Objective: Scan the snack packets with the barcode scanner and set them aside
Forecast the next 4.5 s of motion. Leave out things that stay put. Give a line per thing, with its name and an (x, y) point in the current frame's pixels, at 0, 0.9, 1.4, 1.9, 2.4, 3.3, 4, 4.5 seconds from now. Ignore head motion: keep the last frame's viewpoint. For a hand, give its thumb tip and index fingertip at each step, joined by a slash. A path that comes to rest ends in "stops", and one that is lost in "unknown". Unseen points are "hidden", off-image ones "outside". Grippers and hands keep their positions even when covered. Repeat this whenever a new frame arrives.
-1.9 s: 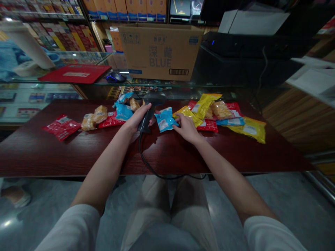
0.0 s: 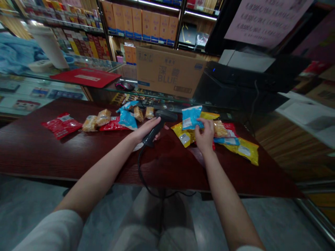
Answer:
black barcode scanner: (160, 123) (144, 113) (134, 111) (130, 110) (143, 115) (160, 125) (159, 124) (142, 114)
blue snack packet: (192, 117) (226, 122) stops
clear-wrapped golden pastry: (150, 112) (150, 112) (150, 112) (160, 115) (174, 119) (185, 122) (188, 120) (211, 118)
left hand: (162, 116)/(166, 122) (147, 106)/(146, 109) (137, 104)/(140, 109) (133, 102)/(137, 110) (147, 109)/(149, 114) (164, 119)/(165, 126) (162, 117)/(165, 123) (146, 107)/(146, 110)
right hand: (198, 125)/(196, 120) (225, 124)/(229, 120) (163, 118)/(164, 113) unknown

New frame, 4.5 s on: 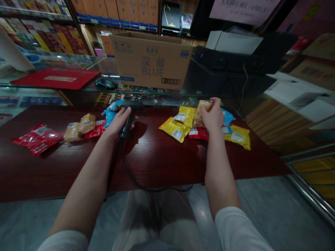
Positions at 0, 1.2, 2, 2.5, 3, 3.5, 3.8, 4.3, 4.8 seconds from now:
black barcode scanner: (130, 115) (129, 114) (135, 119) (138, 119) (150, 123) (153, 125) (154, 127) (132, 125) (133, 122)
clear-wrapped golden pastry: (202, 112) (184, 147) stops
clear-wrapped golden pastry: hidden hidden (152, 125) (162, 118) (175, 114) (176, 114) (176, 113) (200, 107) (193, 114)
blue snack packet: (109, 119) (109, 119) (139, 132) (129, 126) stops
left hand: (133, 107)/(134, 110) (134, 107)/(135, 109) (134, 104)/(141, 110) (138, 107)/(146, 113) (150, 116)/(157, 121) (153, 118)/(161, 123) (156, 121)/(159, 125) (141, 113)/(138, 113) (142, 114)/(139, 116)
right hand: (203, 107)/(210, 99) (202, 108)/(199, 105) (151, 132)/(150, 118) (165, 123)/(165, 112) (185, 103)/(174, 107) (181, 107)/(175, 107) (181, 107)/(175, 107) (199, 109)/(200, 99) (189, 113)/(189, 107)

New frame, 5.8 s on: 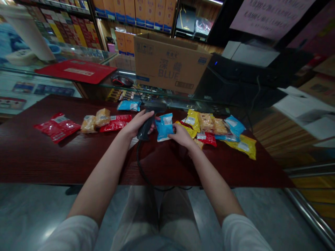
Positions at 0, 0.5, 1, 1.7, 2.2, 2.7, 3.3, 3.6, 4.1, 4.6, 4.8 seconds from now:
black barcode scanner: (150, 117) (158, 120) (163, 123) (164, 124) (162, 122) (155, 120) (148, 116) (144, 121) (130, 104) (131, 103) (144, 109)
blue snack packet: (165, 127) (186, 118) (184, 121) (187, 117) (201, 116) (220, 120) stops
red snack packet: (116, 123) (116, 123) (116, 123) (116, 123) (116, 123) (116, 123) (116, 123) (116, 123) (116, 123) (122, 123) (133, 128)
left hand: (156, 112)/(155, 113) (166, 117)/(164, 118) (171, 121)/(167, 122) (172, 120)/(168, 124) (169, 117)/(168, 122) (163, 115)/(161, 117) (157, 114)/(157, 117) (149, 116)/(151, 119) (133, 102)/(138, 101) (134, 101)/(140, 103) (147, 106)/(153, 108)
right hand: (169, 135)/(170, 131) (189, 127)/(192, 129) (191, 126)/(191, 126) (193, 126)/(193, 128) (210, 121)/(210, 122) (225, 122)/(227, 119) (213, 122)/(215, 118) (194, 124)/(193, 122) (192, 124)/(191, 122) (189, 125)/(190, 123) (189, 125)/(188, 123)

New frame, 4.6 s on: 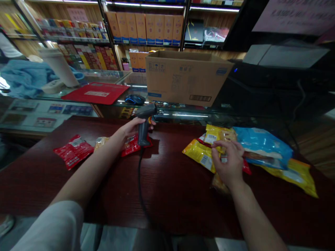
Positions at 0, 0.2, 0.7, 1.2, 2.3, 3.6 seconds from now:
black barcode scanner: (144, 123) (157, 129) (179, 137) (166, 144) (180, 159) (185, 168)
red snack packet: (134, 144) (146, 151) (168, 168) (173, 158) (216, 154) (220, 155)
left hand: (146, 121)/(153, 121) (160, 126)/(167, 128) (187, 132)/(188, 131) (167, 138)/(172, 138) (186, 161)/(184, 153) (192, 167)/(188, 160)
right hand: (213, 148)/(213, 146) (212, 148)/(211, 146) (189, 158)/(191, 157) (180, 165)/(185, 166) (223, 141)/(222, 138) (223, 139)/(219, 137)

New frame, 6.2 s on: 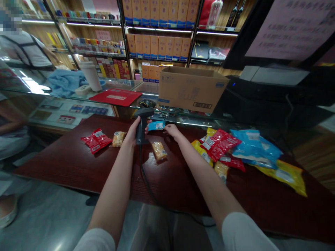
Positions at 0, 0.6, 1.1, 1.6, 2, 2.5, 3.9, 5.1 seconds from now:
black barcode scanner: (142, 123) (171, 140) (177, 145) (163, 142) (170, 141) (163, 136) (171, 138) (176, 144)
blue snack packet: hidden (208, 132) (204, 137) (238, 132) (226, 138) stops
clear-wrapped golden pastry: (159, 151) (159, 151) (159, 151) (159, 151) (159, 151) (175, 151) (200, 137) (199, 139)
left hand: (140, 115)/(149, 117) (172, 130)/(179, 139) (182, 140)/(180, 146) (171, 134)/(169, 141) (175, 133)/(175, 142) (167, 125)/(170, 135) (171, 131)/(177, 144) (179, 136)/(182, 142)

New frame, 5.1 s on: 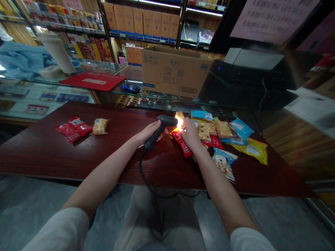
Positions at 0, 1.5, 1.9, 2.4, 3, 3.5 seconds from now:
black barcode scanner: (160, 128) (161, 129) (162, 129) (160, 128) (159, 125) (169, 125)
clear-wrapped golden pastry: (180, 121) (181, 119) (181, 119) (181, 121) (202, 119) (213, 124)
left hand: (162, 120)/(166, 127) (164, 122)/(167, 126) (163, 121)/(168, 128) (163, 121)/(165, 127) (162, 116)/(166, 123) (171, 126)/(168, 121)
right hand: (183, 130)/(180, 125) (183, 129)/(180, 121) (183, 129)/(179, 122) (184, 129)/(181, 124) (198, 123)/(205, 119) (161, 135)/(166, 129)

